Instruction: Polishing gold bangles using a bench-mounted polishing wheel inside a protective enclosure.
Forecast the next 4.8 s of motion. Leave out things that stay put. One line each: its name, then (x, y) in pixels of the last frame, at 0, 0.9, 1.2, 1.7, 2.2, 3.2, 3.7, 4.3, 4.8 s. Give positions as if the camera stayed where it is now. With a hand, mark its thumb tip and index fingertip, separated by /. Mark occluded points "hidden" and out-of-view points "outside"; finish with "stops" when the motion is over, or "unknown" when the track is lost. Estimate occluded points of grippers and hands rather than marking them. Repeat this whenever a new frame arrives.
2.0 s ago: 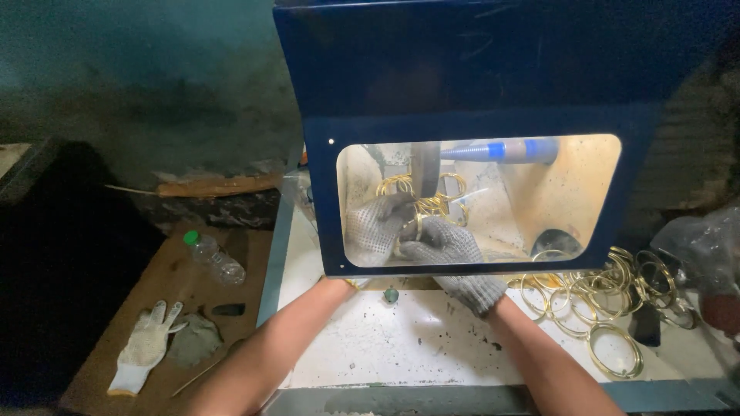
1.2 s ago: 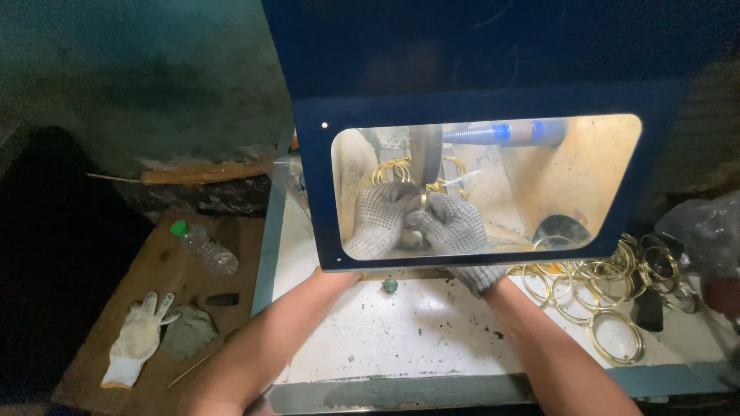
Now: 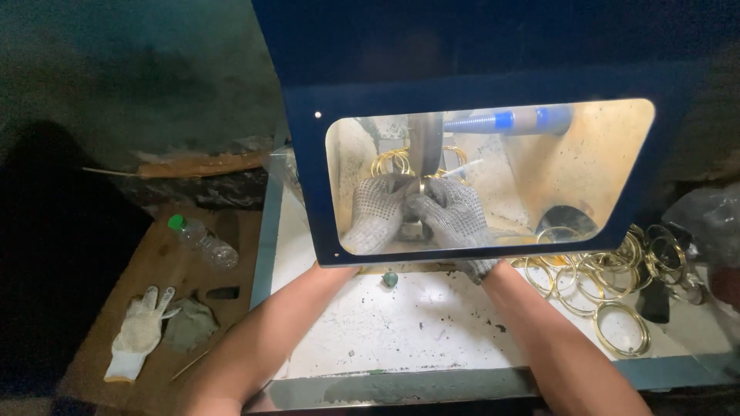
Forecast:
gold bangle: (421, 195) (412, 191) (411, 194) (429, 199) (422, 196) (423, 195) (423, 196) (406, 213) (427, 201)
left hand: (414, 182)/(413, 181) (395, 172)/(374, 153) (409, 191)/(398, 172) (374, 171)/(382, 185) (413, 189)/(416, 195) (426, 183)/(431, 191) (415, 187)/(417, 187) (410, 171)/(405, 178) (420, 190)/(416, 201)
right hand: (402, 197)/(405, 211) (413, 203)/(407, 197) (405, 205)/(408, 198) (417, 223)/(409, 218) (410, 193)/(416, 207) (398, 203)/(407, 217) (401, 204)/(408, 219) (400, 224)/(400, 223) (396, 218)/(403, 205)

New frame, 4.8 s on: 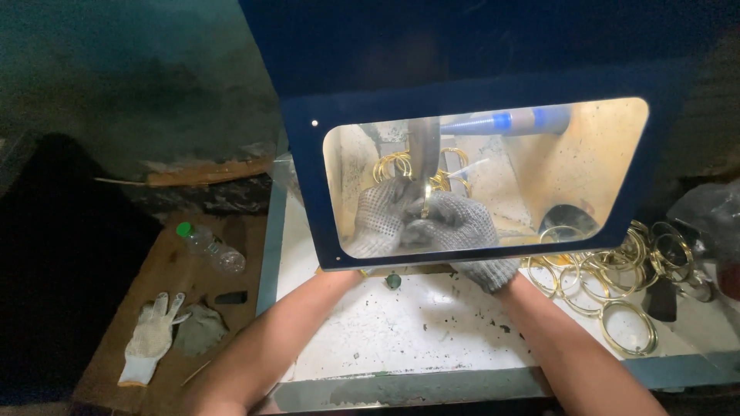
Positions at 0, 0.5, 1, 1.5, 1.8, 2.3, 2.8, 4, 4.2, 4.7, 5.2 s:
left hand: (420, 189)/(417, 200) (413, 195)/(421, 200) (407, 187)/(414, 190) (398, 198)/(403, 201) (406, 181)/(405, 172) (414, 188)/(418, 184) (405, 192)/(416, 197) (406, 197)/(414, 190) (407, 179)/(411, 181) (408, 178)/(410, 169) (415, 194)/(417, 180)
right hand: (396, 218)/(403, 205) (395, 210)/(412, 222) (399, 205)/(413, 218) (399, 197)/(409, 208) (399, 215)/(403, 216) (402, 208)/(404, 208) (401, 200)/(410, 223) (416, 191)/(417, 210) (408, 198)/(415, 217) (418, 198)/(422, 191) (426, 190)/(429, 179)

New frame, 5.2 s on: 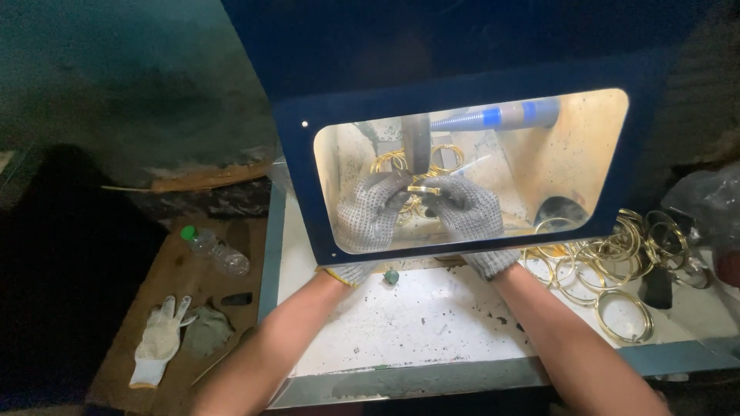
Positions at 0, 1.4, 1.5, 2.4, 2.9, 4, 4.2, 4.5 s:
right hand: (419, 188)/(422, 177) (402, 201)/(407, 198) (401, 191)/(406, 191) (389, 213)/(392, 201) (394, 204)/(401, 205) (397, 204)/(406, 206) stops

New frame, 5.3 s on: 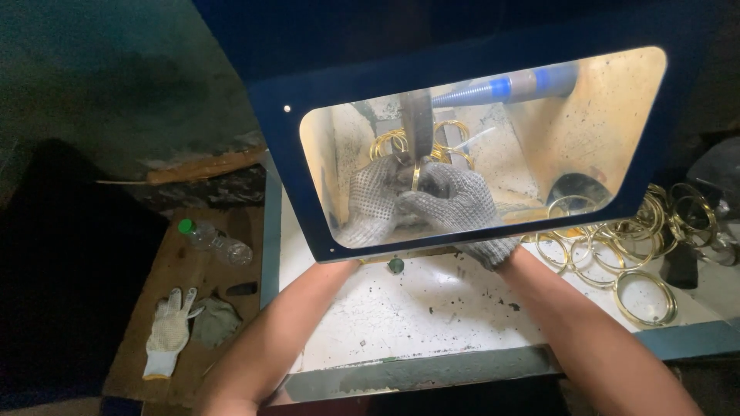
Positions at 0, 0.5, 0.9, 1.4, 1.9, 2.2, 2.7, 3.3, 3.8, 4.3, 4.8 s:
left hand: (403, 174)/(411, 158) (403, 170)/(408, 160) (401, 162)/(404, 155) (401, 159)/(402, 153) (394, 158)/(397, 158) (401, 157)/(406, 155) (402, 162)/(405, 151) (404, 170)/(408, 157) (406, 177)/(406, 175) (381, 160)/(390, 158) (381, 173)/(362, 135)
right hand: (392, 184)/(407, 189) (399, 191)/(412, 191) (405, 186)/(411, 190) (400, 192)/(414, 196) (389, 190)/(404, 187) (385, 191)/(403, 177) (387, 186)/(405, 171) (395, 197)/(411, 189) (390, 187)/(404, 182) (386, 199)/(395, 193) (396, 207)/(406, 192)

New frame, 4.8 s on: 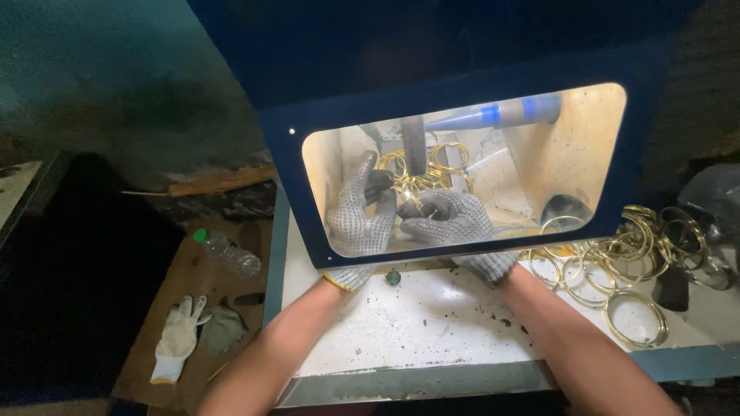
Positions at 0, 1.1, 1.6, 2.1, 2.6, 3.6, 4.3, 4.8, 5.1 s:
gold bangle: (413, 203) (412, 205) (405, 197) (407, 200) (401, 200) (411, 201) (411, 187) (405, 184) (412, 192)
left hand: (382, 190)/(364, 154) (416, 196)/(411, 183) (403, 189)/(399, 176) (399, 183)/(397, 173) (385, 184)/(388, 176) (410, 180)/(402, 173) (401, 175)/(398, 164) (390, 174)/(393, 167) (401, 175)/(399, 163)
right hand: (396, 221)/(406, 208) (413, 198)/(420, 187) (412, 197)/(418, 193) (411, 198)/(408, 203) (406, 208)/(403, 198) (420, 191)/(422, 177) (415, 188)/(418, 191) (405, 192)/(410, 193) (417, 182)/(419, 182)

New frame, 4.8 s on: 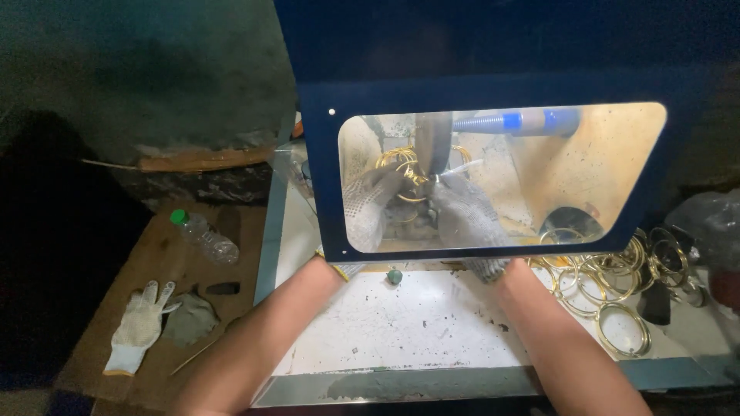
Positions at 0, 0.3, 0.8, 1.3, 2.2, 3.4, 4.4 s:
gold bangle: (413, 183) (421, 191) (417, 184) (462, 235) (536, 244) stops
gold bangle: hidden hidden hidden hidden (401, 170) (417, 192) (412, 180)
left hand: (406, 170)/(404, 163) (416, 172)/(410, 160) (436, 176)/(419, 160) (411, 196)/(406, 174) (401, 191)/(391, 157) (397, 187)/(410, 172) (356, 196)/(360, 186)
right hand: (413, 191)/(415, 192) (430, 181)/(430, 182) (419, 178)/(421, 185) (483, 263)/(484, 237) (417, 243)/(423, 243) (432, 182)/(433, 177) (419, 176)/(421, 176)

